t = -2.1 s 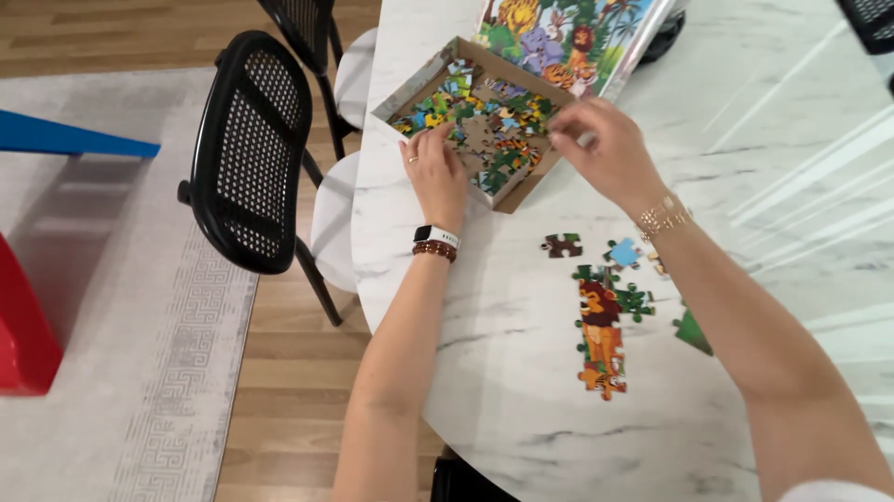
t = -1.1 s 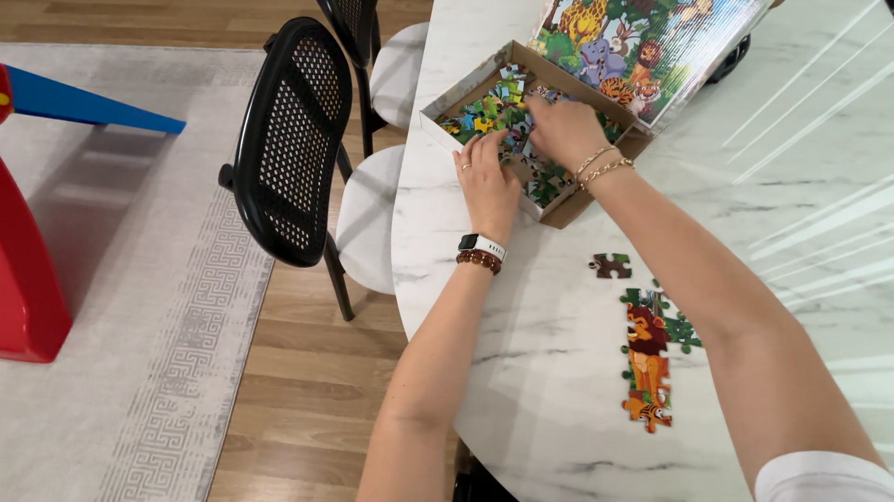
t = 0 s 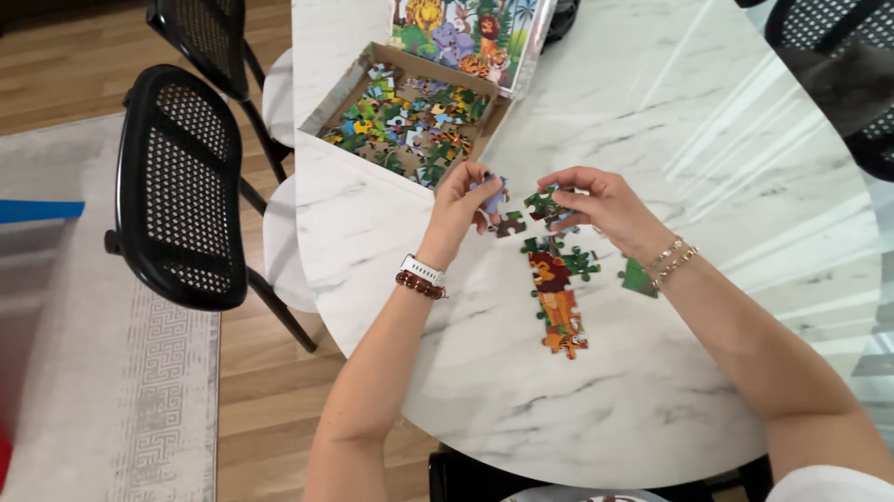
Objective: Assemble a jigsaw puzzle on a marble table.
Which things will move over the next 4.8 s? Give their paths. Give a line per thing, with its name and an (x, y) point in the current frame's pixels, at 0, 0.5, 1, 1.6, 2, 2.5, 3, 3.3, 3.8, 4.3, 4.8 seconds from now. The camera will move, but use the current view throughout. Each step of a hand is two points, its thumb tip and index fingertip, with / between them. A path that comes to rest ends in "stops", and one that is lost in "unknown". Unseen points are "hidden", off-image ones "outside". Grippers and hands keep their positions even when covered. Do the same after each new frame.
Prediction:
purple puzzle piece: (493, 197) (508, 206) (510, 204) (500, 196) (486, 212) (476, 238) hidden hidden hidden hidden hidden
sloth face puzzle piece: (548, 205) (535, 193) (535, 185) (528, 184) (551, 178) (508, 215) (478, 225) (484, 225) (495, 221) (496, 223) (503, 223)
green leafy puzzle piece: hidden hidden (541, 203) (578, 213) (601, 218) hidden hidden hidden hidden hidden hidden
left hand: (495, 181)/(489, 182) (499, 198)/(511, 191) (518, 206)/(508, 194) (513, 196)/(491, 188) (493, 181)/(478, 192) (502, 204)/(493, 216) (467, 217)/(460, 228) (473, 218)/(464, 226) (479, 223)/(467, 211) (481, 220)/(471, 211) (499, 210)/(484, 207)
right hand: (556, 194)/(541, 182) (548, 188)/(542, 178) (557, 180)/(555, 174) (539, 201)/(537, 198) (559, 173)/(561, 170) (522, 197)/(513, 195) (518, 235)/(519, 214) (521, 227)/(525, 206) (521, 223)/(522, 202) (519, 229)/(512, 216) (525, 212)/(520, 202)

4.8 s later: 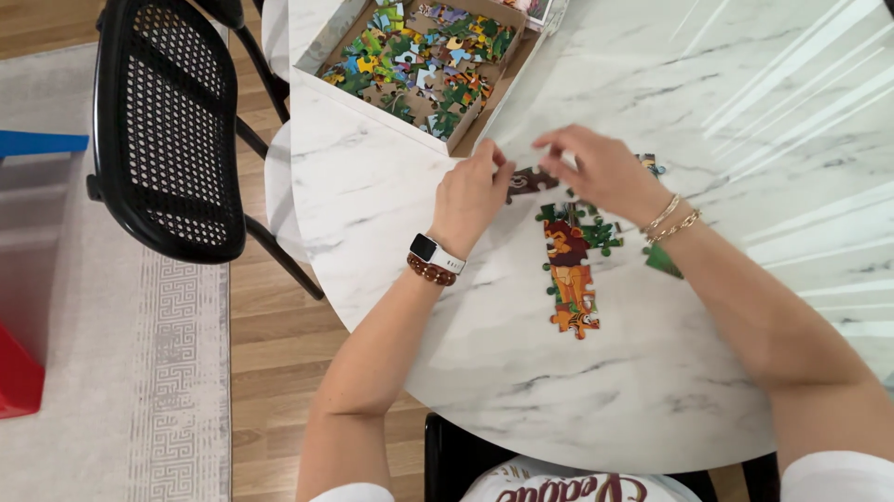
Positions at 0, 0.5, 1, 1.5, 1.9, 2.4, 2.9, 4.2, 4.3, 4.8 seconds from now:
purple puzzle piece: hidden (528, 218) (518, 204) (478, 220) (472, 238) (467, 235) (477, 232) hidden hidden hidden
green leafy puzzle piece: hidden hidden (559, 154) (532, 208) (530, 220) (520, 217) (538, 218) (594, 261) stops
left hand: (515, 167)/(499, 163) (568, 199)/(567, 203) (543, 171)/(543, 178) (526, 199)/(508, 209) (511, 229)/(500, 232) (505, 217)/(490, 232) (519, 221)/(508, 229) (542, 277)/(562, 247) stops
right hand: (544, 170)/(540, 158) (569, 120)/(562, 132) (564, 151)/(568, 158) (544, 219)/(544, 215) (564, 212)/(545, 200) (585, 248)/(574, 235) (574, 238)/(566, 212) (604, 256)/(597, 256) stops

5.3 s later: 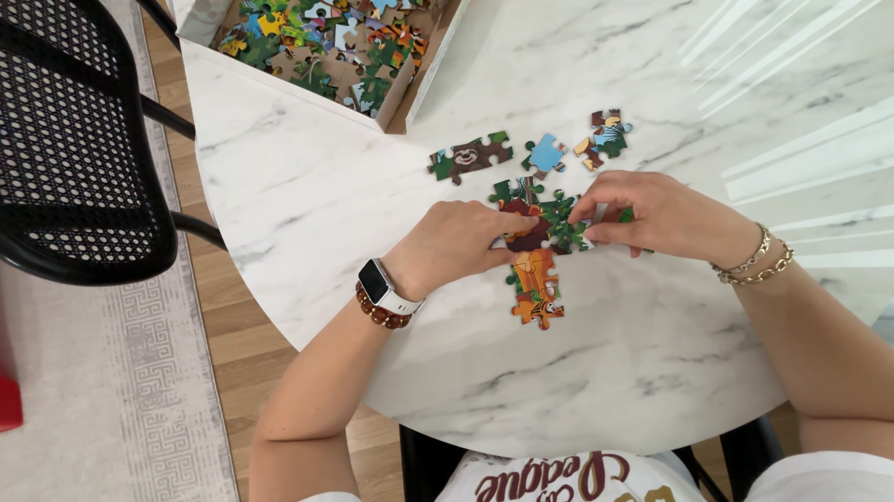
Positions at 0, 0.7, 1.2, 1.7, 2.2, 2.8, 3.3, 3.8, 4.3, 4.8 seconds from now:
purple puzzle piece: hidden (486, 211) (441, 240) (441, 249) (434, 235) (432, 266) (433, 262) (451, 254) (471, 244) (519, 238)
green leafy puzzle piece: (568, 237) (529, 197) (486, 234) (501, 236) (498, 223) (494, 255) (495, 254) (499, 256) stops
left hand: (512, 257)/(534, 226) (519, 219)/(514, 217) (484, 227)/(468, 231) (489, 241)/(473, 243) (485, 221)/(466, 233) (477, 262)/(456, 266) (475, 260)/(450, 261) (490, 262)/(460, 259) (516, 199)/(496, 233) (520, 176)/(558, 180)
right hand: (585, 237)/(579, 228) (546, 199)/(537, 188) (511, 216)/(503, 205) (509, 218)/(504, 213) (509, 230)/(499, 214) (505, 248)/(501, 240) (507, 248)/(505, 236) (523, 240)/(520, 227) (538, 295)/(516, 260) (548, 240)/(549, 230)

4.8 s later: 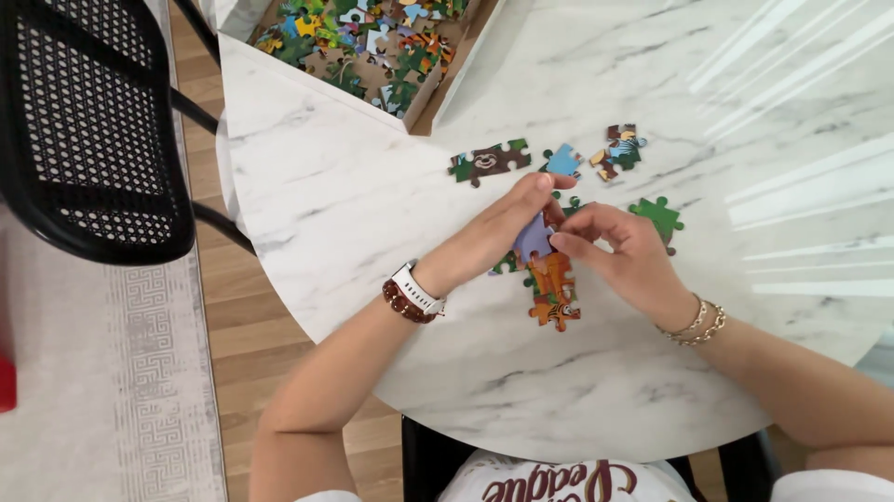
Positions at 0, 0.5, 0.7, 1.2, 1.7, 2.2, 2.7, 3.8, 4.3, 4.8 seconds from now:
purple puzzle piece: (532, 240) (535, 227) (542, 245) (525, 307) (507, 359) (497, 362) stops
orange tiger puzzle piece: hidden hidden hidden hidden hidden hidden hidden hidden outside (619, 183)
dark green puzzle piece: hidden hidden hidden hidden hidden hidden hidden hidden outside (566, 198)
left hand: (538, 177)/(572, 186) (565, 210)/(579, 175) (569, 228)/(583, 164) (513, 301)/(509, 292) (488, 344)/(485, 335) (479, 258)/(447, 248) (426, 63)/(406, 47) (457, 52)/(434, 26) outside (609, 229)/(585, 208)
right hand: (559, 245)/(560, 235) (555, 241)/(552, 216) (560, 244)/(559, 222) (548, 305)/(551, 309) (557, 286)/(557, 275) (566, 273)/(569, 261) (579, 258)/(573, 247) (577, 262)/(570, 249) (584, 258)/(576, 247) (626, 203)/(615, 195)

